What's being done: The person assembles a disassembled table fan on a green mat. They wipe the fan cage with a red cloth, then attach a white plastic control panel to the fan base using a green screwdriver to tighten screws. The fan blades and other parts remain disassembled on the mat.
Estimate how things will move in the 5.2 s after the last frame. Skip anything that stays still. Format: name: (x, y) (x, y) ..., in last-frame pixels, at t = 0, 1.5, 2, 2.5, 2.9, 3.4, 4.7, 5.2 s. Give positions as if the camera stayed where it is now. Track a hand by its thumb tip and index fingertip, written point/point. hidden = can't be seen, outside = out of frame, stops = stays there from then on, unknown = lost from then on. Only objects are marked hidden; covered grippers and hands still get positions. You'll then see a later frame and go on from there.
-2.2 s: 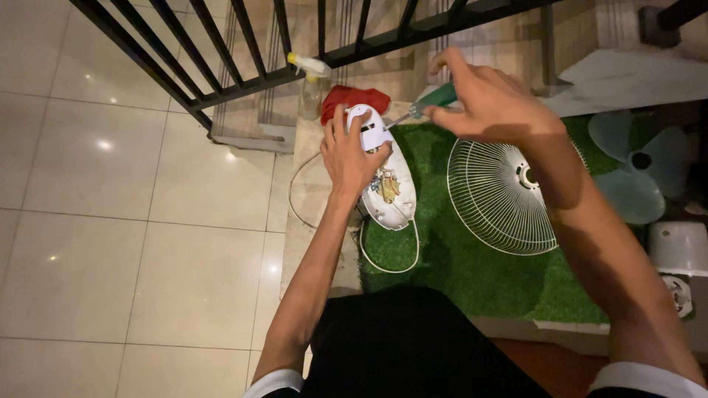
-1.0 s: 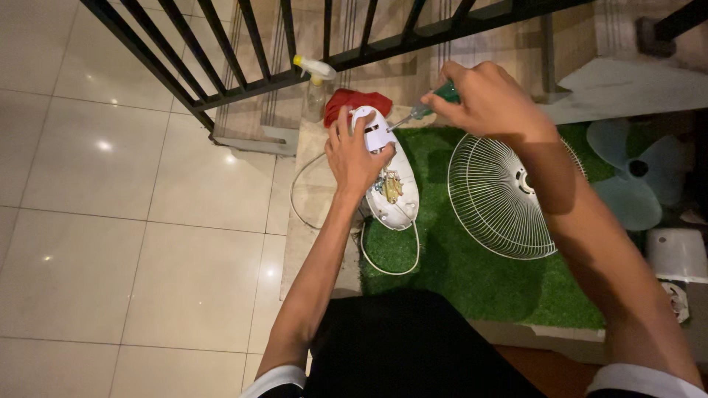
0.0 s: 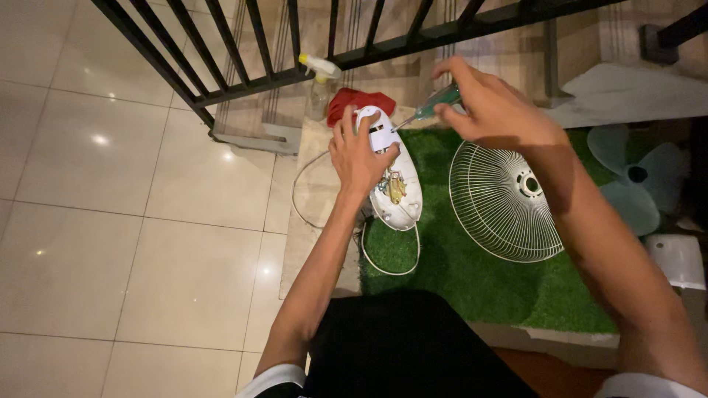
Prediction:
right hand: (435, 108)/(444, 80) (438, 105)/(462, 89) (436, 109)/(451, 93) (437, 117)/(441, 90) (436, 117)/(445, 78) (435, 106)/(461, 79) (437, 121)/(433, 98) (432, 119)/(439, 108)

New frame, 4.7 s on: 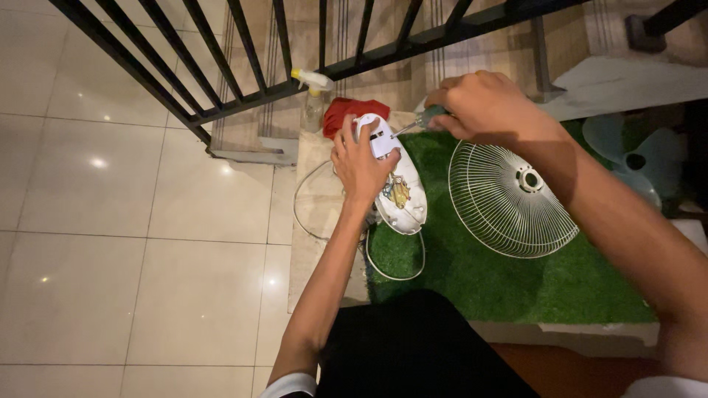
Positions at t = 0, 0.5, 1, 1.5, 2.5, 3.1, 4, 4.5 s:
green-handled screwdriver: (425, 118) (428, 120) (427, 121) (423, 119) (432, 116) (452, 147) (424, 186) (424, 187)
right hand: (436, 126)/(431, 103) (431, 123)/(438, 112) (442, 125)/(435, 109) (438, 132)/(439, 115) (443, 127)/(452, 104) (454, 155)/(454, 152) (428, 218)/(432, 190) (426, 217)/(433, 191)

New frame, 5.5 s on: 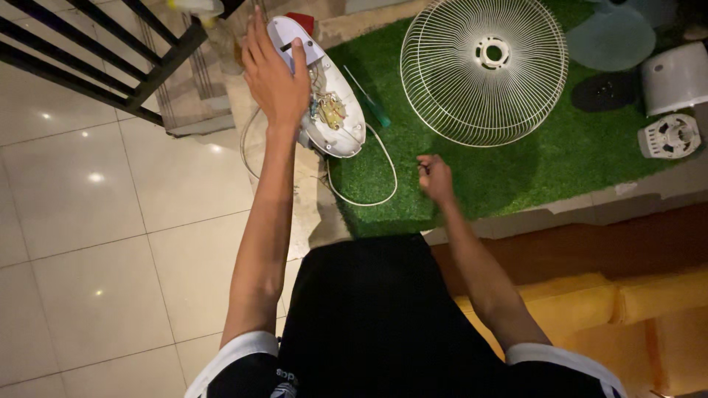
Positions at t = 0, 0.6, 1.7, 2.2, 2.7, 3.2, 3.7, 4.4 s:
left hand: (297, 43)/(255, 9) (296, 44)/(259, 12) (296, 43)/(263, 10) (296, 42)/(264, 10) (287, 41)/(259, 10) (279, 48)/(257, 17) (284, 47)/(252, 19) (281, 45)/(263, 26)
right hand: (421, 168)/(420, 158) (402, 175)/(398, 163) (410, 161)/(408, 158) (424, 147)/(423, 143) (413, 122)/(408, 118) (342, 33)/(342, 23) (286, 16)/(280, 15) (286, 15)/(280, 20)

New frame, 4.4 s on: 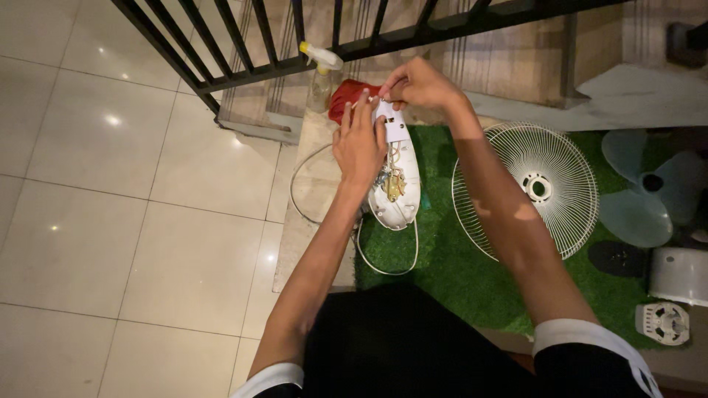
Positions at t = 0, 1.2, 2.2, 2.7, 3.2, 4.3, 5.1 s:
green-handled screwdriver: (430, 192) (430, 192) (430, 192) (430, 192) (427, 187) (451, 98) (449, 104)
right hand: (391, 95)/(385, 95) (388, 102)/(385, 98) (386, 104)/(388, 94) (425, 157)/(426, 154) (422, 208)/(432, 192) (446, 93)/(464, 72) (442, 101)/(459, 81)

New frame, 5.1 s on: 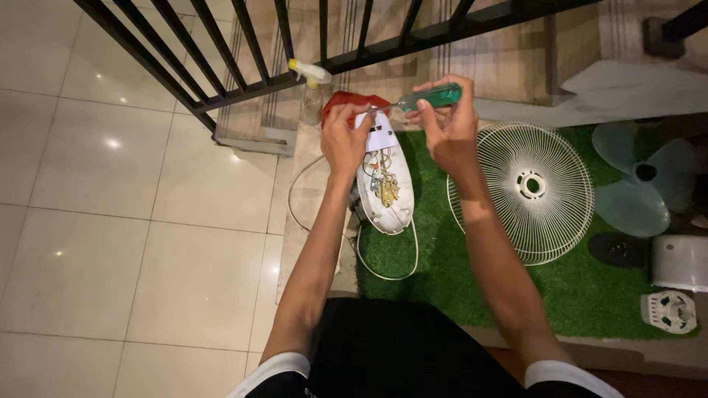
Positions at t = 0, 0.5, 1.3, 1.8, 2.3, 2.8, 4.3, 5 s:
green-handled screwdriver: (418, 101) (429, 96) (420, 94) (377, 88) (331, 76) (344, 78) (297, 87) (309, 90)
right hand: (422, 101)/(437, 80) (424, 104)/(439, 85) (411, 102)/(423, 77) (413, 94)/(422, 71) (411, 80)/(416, 48) (420, 75)/(430, 44) (400, 71)/(421, 56) (405, 82)/(421, 46)

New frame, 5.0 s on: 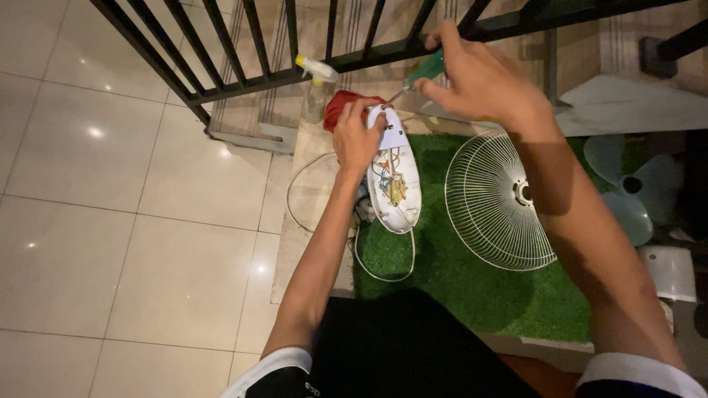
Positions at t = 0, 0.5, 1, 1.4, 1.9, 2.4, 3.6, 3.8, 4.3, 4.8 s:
right hand: (422, 83)/(439, 47) (412, 83)/(427, 57) (419, 78)/(439, 62) (427, 89)/(432, 62) (426, 84)/(437, 49) (419, 88)/(441, 56) (411, 72)/(434, 39) (405, 75)/(417, 48) (422, 75)/(425, 30) (420, 69)/(449, 35)

